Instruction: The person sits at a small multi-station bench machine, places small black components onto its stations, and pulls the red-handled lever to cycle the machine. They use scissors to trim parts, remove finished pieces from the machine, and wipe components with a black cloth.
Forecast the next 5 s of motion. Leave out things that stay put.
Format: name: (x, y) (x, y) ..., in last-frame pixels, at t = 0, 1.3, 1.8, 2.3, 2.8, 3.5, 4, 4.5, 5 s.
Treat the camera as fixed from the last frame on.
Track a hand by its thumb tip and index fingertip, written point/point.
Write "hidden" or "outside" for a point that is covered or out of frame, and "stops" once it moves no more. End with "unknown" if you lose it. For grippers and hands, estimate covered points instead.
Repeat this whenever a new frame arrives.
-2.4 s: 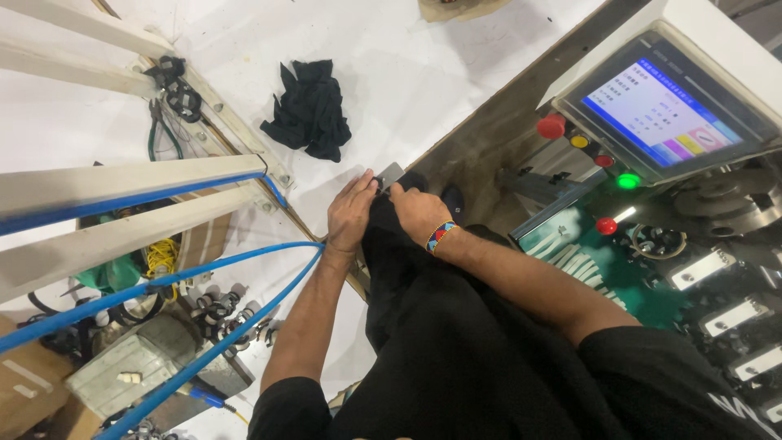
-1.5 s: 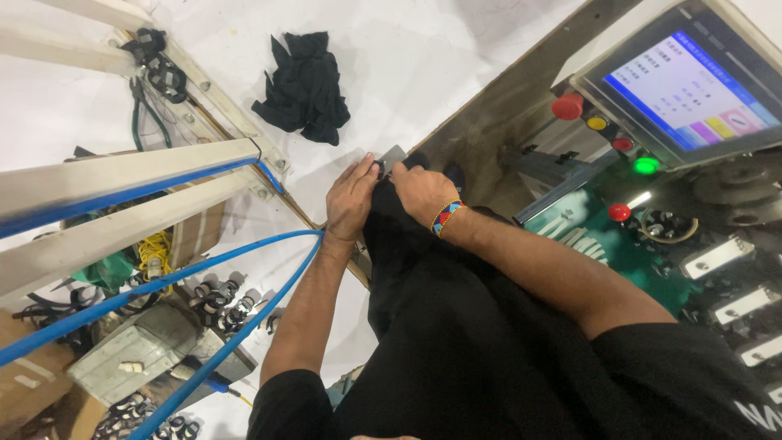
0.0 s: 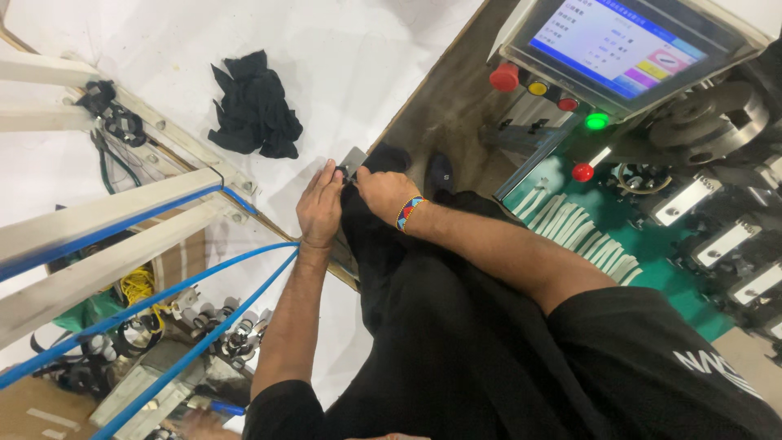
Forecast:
black cloth: (254, 106) (248, 90) (322, 84) (346, 78) (374, 126) (399, 151) (391, 174) (380, 179) (377, 172)
thin metal blade tool: (351, 178) (335, 84) (342, 75) (332, 49) (355, 108) (380, 130) (375, 163) (361, 173) (358, 174)
left hand: (340, 178)/(338, 174) (296, 119)/(254, 98) (343, 91)/(312, 84) (361, 89)/(350, 67) (389, 142)/(372, 117) (396, 162)/(385, 139) (345, 175)/(333, 159) (345, 180)/(340, 164) (344, 180)/(340, 165)
right hand: (358, 187)/(369, 182) (329, 99)/(331, 80) (354, 88)/(347, 61) (411, 118)/(408, 79) (405, 153)/(413, 144) (400, 166)/(398, 130) (392, 179)/(392, 160) (381, 193)/(369, 168) (379, 192)/(368, 170)

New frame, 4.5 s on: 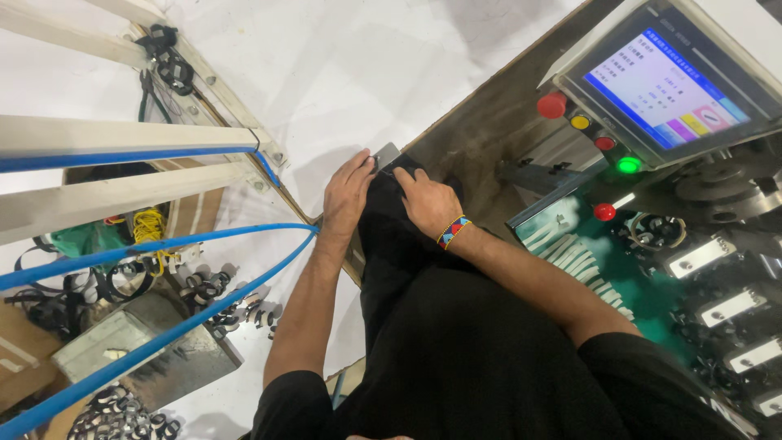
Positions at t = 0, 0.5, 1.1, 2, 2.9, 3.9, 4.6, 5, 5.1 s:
black cloth: (404, 183) (403, 176) (393, 188) (392, 184) (396, 187) (392, 188) (394, 185) (389, 184) (387, 186)
thin metal blade tool: (389, 172) (385, 173) (380, 178) (380, 175) (380, 178) (379, 180) (379, 177) (376, 178) (374, 179)

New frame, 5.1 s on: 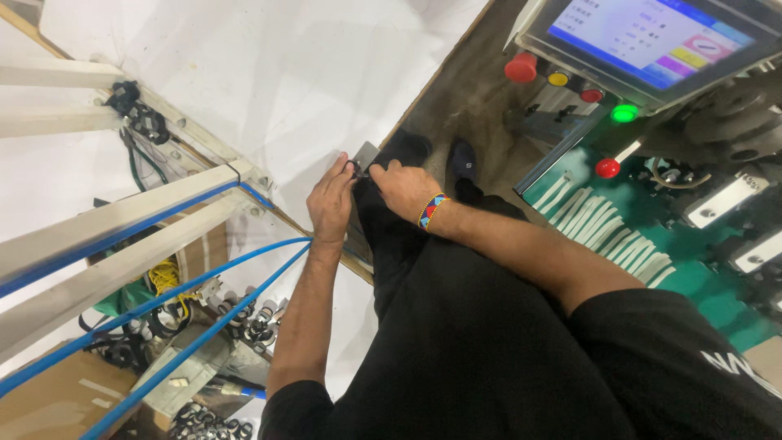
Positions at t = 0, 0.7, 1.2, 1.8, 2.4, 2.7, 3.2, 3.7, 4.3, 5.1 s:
right hand: (382, 189)/(382, 175) (375, 183)/(380, 168) (385, 185)/(386, 170) (379, 186)/(379, 172) (377, 184)/(382, 173) (368, 178)/(378, 165) (379, 185)/(376, 165) (374, 185)/(372, 167) stops

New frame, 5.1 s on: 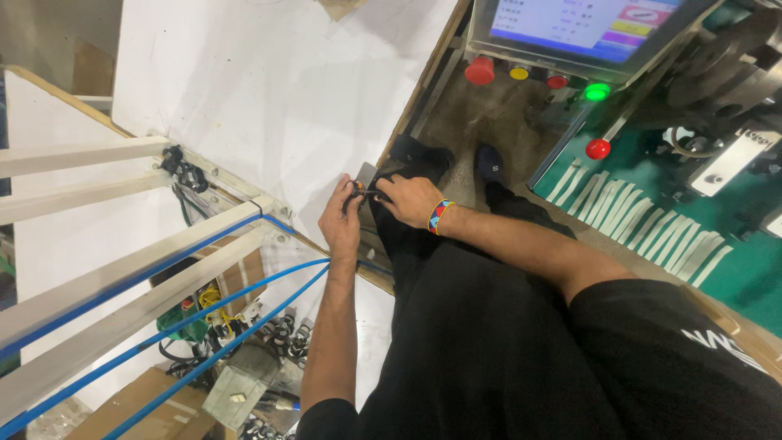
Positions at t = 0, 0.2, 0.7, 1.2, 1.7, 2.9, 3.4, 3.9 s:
black cloth: (384, 191) (382, 192) (379, 193) (377, 190) (394, 168) (356, 112) stops
thin metal blade tool: (368, 192) (369, 194) (367, 193) (366, 191) (380, 162) hidden hidden hidden
small black coil component: (356, 188) (357, 190) (357, 190) (358, 190) (350, 185) (323, 172) stops
left hand: (357, 191)/(351, 176) (357, 192)/(353, 176) (357, 194)/(353, 178) (356, 193)/(354, 179) (354, 186)/(343, 174) (513, 227)/(508, 215) (598, 252)/(585, 238) (553, 96)/(546, 106)
right hand: (378, 202)/(382, 188) (377, 204)/(379, 189) (378, 203)/(380, 190) (379, 200)/(382, 191) (385, 178)/(393, 153) (536, 222)/(524, 223) (704, 316)/(676, 293) outside

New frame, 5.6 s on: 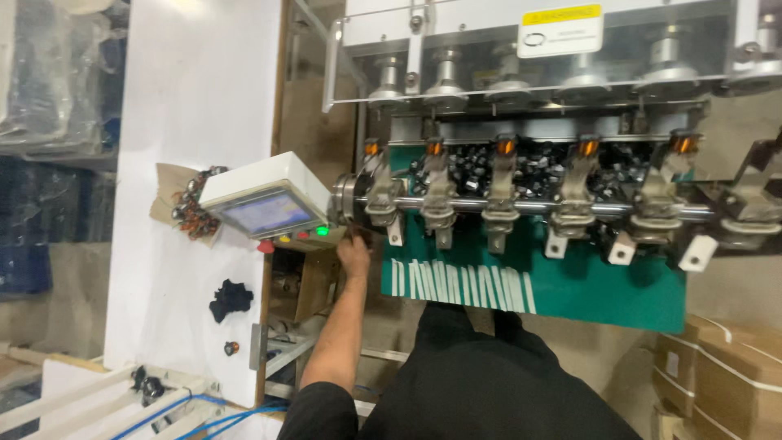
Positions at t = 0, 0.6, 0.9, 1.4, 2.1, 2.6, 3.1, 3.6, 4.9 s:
black cloth: (230, 299) (230, 299) (230, 299) (230, 299) (220, 308) (274, 328) (289, 340) (284, 347) (282, 351)
thin metal blade tool: hidden hidden hidden hidden hidden (270, 321) (276, 336) (282, 351) (283, 355)
small black coil component: (231, 348) (231, 348) (231, 348) (231, 348) (231, 348) (238, 349) (251, 352) stops
red-knobbed lever: (354, 235) (353, 260) stops
rotary shaft with six clamp stations: (538, 208) (516, 203) stops
left hand: (348, 212)/(360, 220) (314, 223)/(341, 216) (403, 280)/(410, 291) (359, 330)/(356, 330) (256, 359)/(230, 351) (263, 347)/(248, 339) (273, 353)/(262, 354) (278, 359)/(267, 359) (275, 357)/(270, 354)

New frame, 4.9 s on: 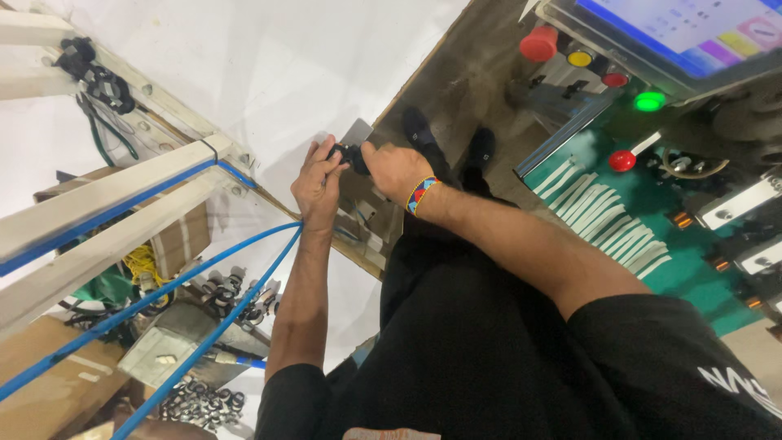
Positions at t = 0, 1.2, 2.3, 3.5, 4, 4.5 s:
black cloth: (358, 159) (361, 160) (383, 163) (360, 158) stops
thin metal blade tool: (346, 158) (343, 149) (365, 156) (342, 147) stops

